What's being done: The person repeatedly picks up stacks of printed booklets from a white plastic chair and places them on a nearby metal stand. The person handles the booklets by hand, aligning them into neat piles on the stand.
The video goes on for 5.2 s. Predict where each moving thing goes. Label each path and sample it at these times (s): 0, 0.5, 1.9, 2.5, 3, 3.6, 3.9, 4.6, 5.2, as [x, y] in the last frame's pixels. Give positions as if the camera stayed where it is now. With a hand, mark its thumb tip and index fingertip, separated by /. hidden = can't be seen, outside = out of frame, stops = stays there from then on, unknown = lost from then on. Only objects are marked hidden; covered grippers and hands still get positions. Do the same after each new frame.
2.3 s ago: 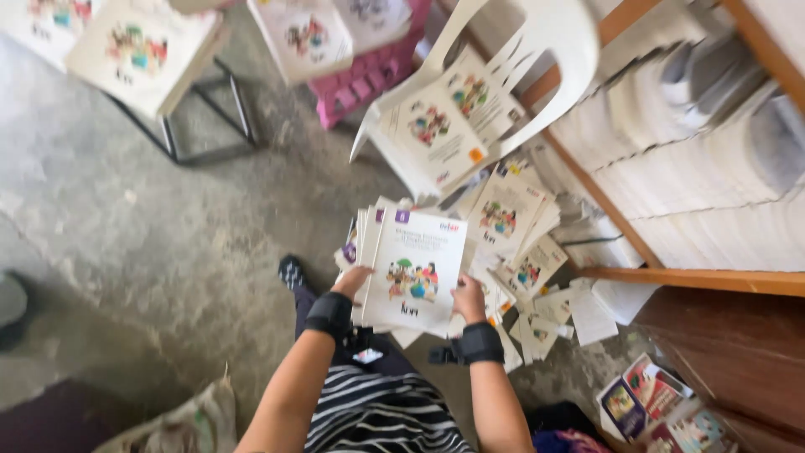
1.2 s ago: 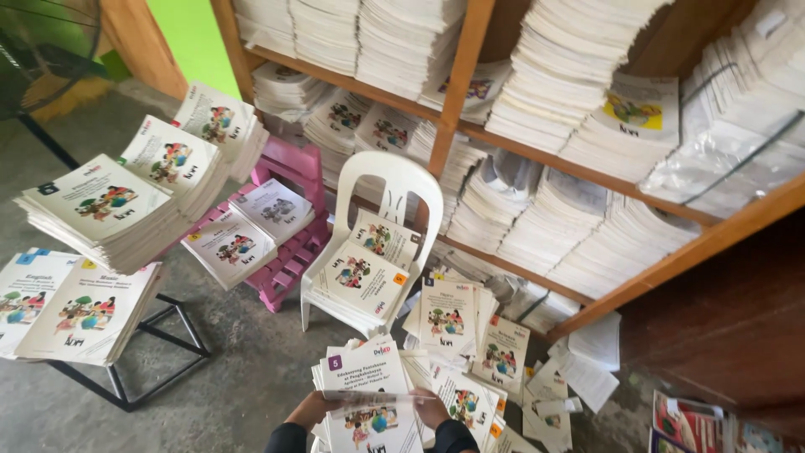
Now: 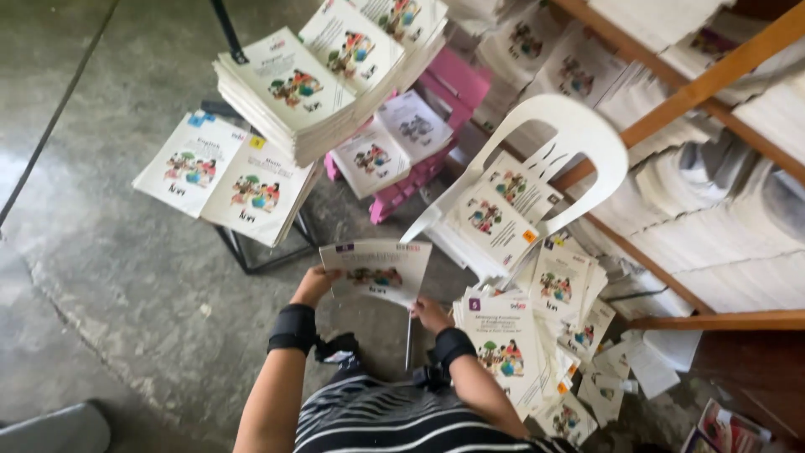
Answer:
white booklet with purple 5: [375, 273] [375, 248] [394, 225] [413, 202] [433, 193] [463, 201] [471, 199] [461, 201] [464, 171]
left hand: [341, 273]/[340, 272] [334, 251]/[334, 250] [357, 233]/[354, 222] [384, 196]/[382, 187] [393, 180]/[390, 177] [389, 175]/[387, 174] [392, 176]/[389, 174] [389, 175]/[386, 175] [380, 178]/[378, 181]
right hand: [413, 304]/[412, 304] [415, 295]/[413, 286] [438, 265]/[436, 258] [446, 242]/[446, 241] [433, 235]/[433, 242] [424, 208]/[423, 212] [430, 199]/[429, 201] [431, 194]/[421, 200] [440, 197]/[430, 205]

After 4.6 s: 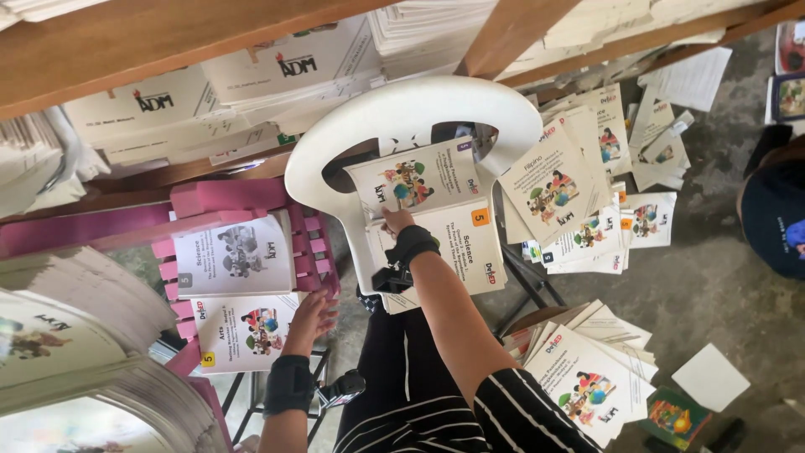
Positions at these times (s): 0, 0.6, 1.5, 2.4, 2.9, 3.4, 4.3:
white booklet with purple 5: [415, 180] [401, 147] stops
white booklet with purple 5: [581, 388] [581, 388] [581, 388] [581, 388] [581, 388] [546, 366] outside
left hand: [322, 296]/[323, 289] [320, 315]/[323, 309] [263, 430]/[268, 416] outside outside [538, 419]/[519, 404] outside
right hand: [384, 207]/[383, 227] [386, 251]/[388, 272] outside outside outside [600, 363]/[603, 327] [592, 443]/[564, 390]

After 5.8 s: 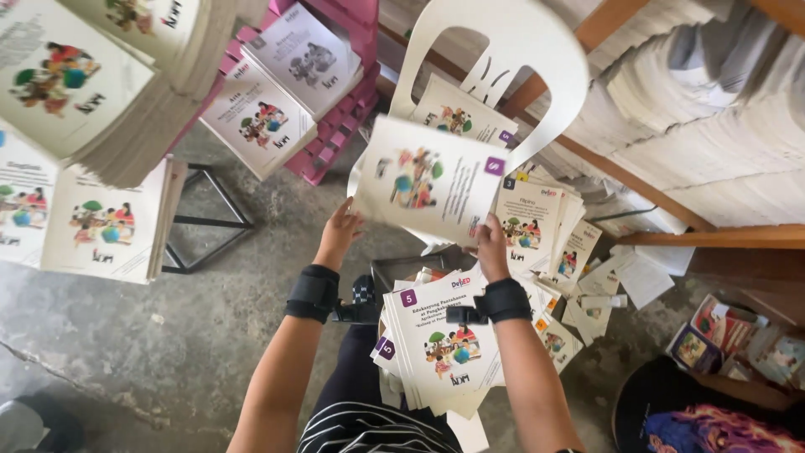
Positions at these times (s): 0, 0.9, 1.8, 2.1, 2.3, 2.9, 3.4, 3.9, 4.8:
white booklet with purple 5: [430, 182] [484, 151] [501, 143] stops
white booklet with purple 5: [450, 337] [450, 337] [450, 337] [450, 337] [450, 337] [450, 337] [450, 337] [442, 272] [447, 265]
left hand: [358, 213]/[350, 200] [349, 212]/[351, 203] [359, 213]/[363, 210] [363, 215]/[367, 212] [369, 212]/[373, 210] [360, 228]/[365, 222] [387, 244]/[381, 240] [371, 243]/[382, 244] [385, 246]/[389, 246]
right hand: [479, 222]/[480, 212] [509, 196]/[523, 190] [469, 154]/[477, 148] [475, 158]/[488, 148] [475, 160]/[486, 147] [459, 199]/[457, 194] [458, 245]/[457, 217] [476, 232]/[480, 215] [477, 222]/[478, 215]

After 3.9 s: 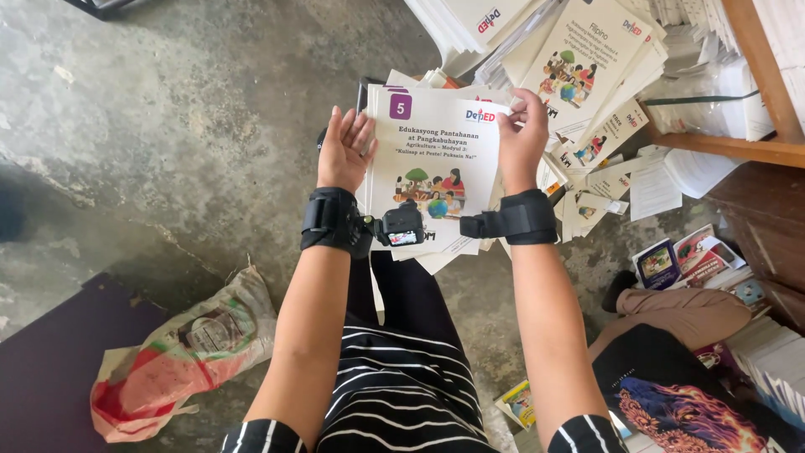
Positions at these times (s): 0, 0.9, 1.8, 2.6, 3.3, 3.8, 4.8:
white booklet with purple 5: [435, 171] [445, 163] [447, 133] [465, 177] [418, 89] [443, 34] outside
left hand: [333, 108]/[352, 111] [354, 121]/[361, 118] [376, 174]/[382, 155] [372, 151]/[377, 137] [322, 57]/[309, 47] outside outside
right hand: [499, 117]/[514, 91] [508, 102]/[512, 91] [498, 137]/[502, 127] [506, 162]/[528, 138] [519, 123]/[519, 110] [497, 94]/[503, 79] [591, 24]/[595, 11]

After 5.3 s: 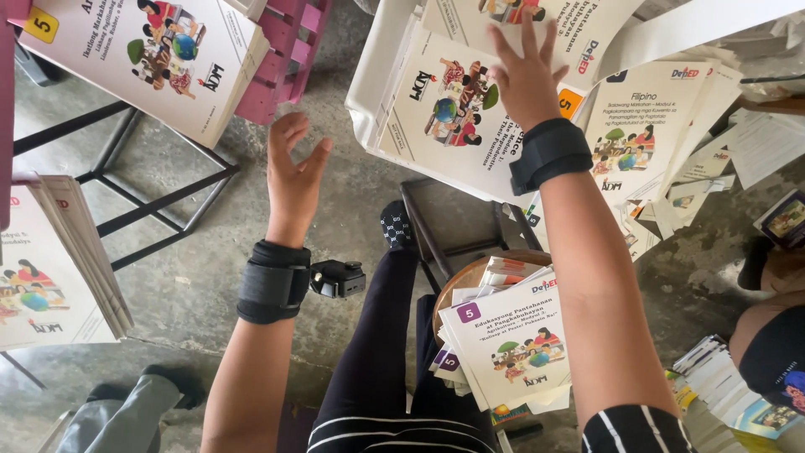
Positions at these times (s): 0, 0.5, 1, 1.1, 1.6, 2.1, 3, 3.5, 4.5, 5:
white booklet with purple 5: [547, 20] [566, 27] hidden hidden hidden hidden hidden hidden hidden hidden
white booklet with purple 5: [516, 342] [516, 342] [516, 342] [516, 342] [516, 342] [473, 334] [466, 359] [461, 449] [461, 361] outside
left hand: [330, 144]/[303, 116] [326, 145]/[306, 120] [316, 202]/[316, 189] [315, 220]/[314, 209] [352, 286]/[351, 275] [381, 280]/[393, 263] [384, 271]/[390, 261] [395, 342]/[393, 341] [390, 327]/[387, 336] [321, 371]/[325, 365]
right hand: [496, 62]/[490, 26] [501, 35]/outside [431, 112]/[424, 93] [435, 136]/[431, 123] [477, 286]/[473, 243] [501, 283]/[534, 247] [524, 311]/[532, 305] [549, 349]/[546, 338] [514, 316]/[504, 313] [484, 378]/[465, 373]

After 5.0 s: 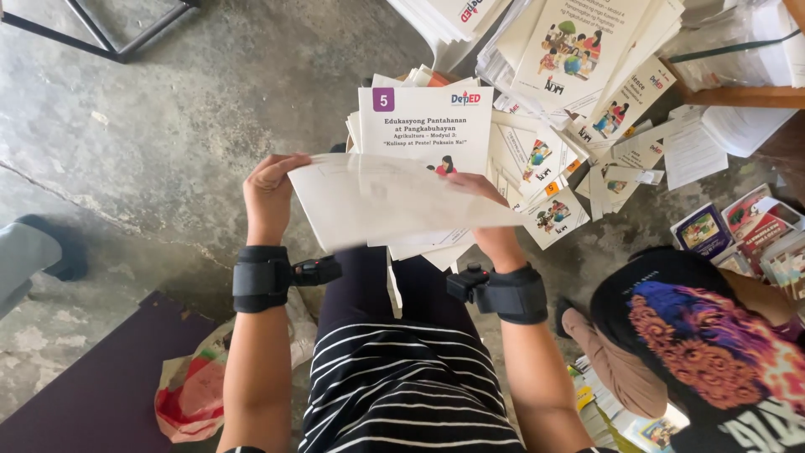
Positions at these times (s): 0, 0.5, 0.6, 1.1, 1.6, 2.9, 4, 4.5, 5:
white booklet with purple 5: [400, 201] [419, 158] [430, 151] [427, 111] outside outside hidden hidden hidden
white booklet with purple 5: [424, 146] [424, 146] [424, 146] [424, 146] [424, 146] [424, 146] [424, 146] [424, 146] [375, 90]
left hand: [302, 170]/[310, 162] [300, 137]/[294, 129] [309, 132]/[305, 125] [337, 70]/[335, 50] outside outside outside outside [296, 53]/[308, 71]
right hand: [459, 196]/[447, 182] [509, 191]/[510, 182] [504, 194]/[509, 189] [493, 170]/[496, 158] [463, 92]/[471, 68] outside outside outside [440, 102]/[459, 87]

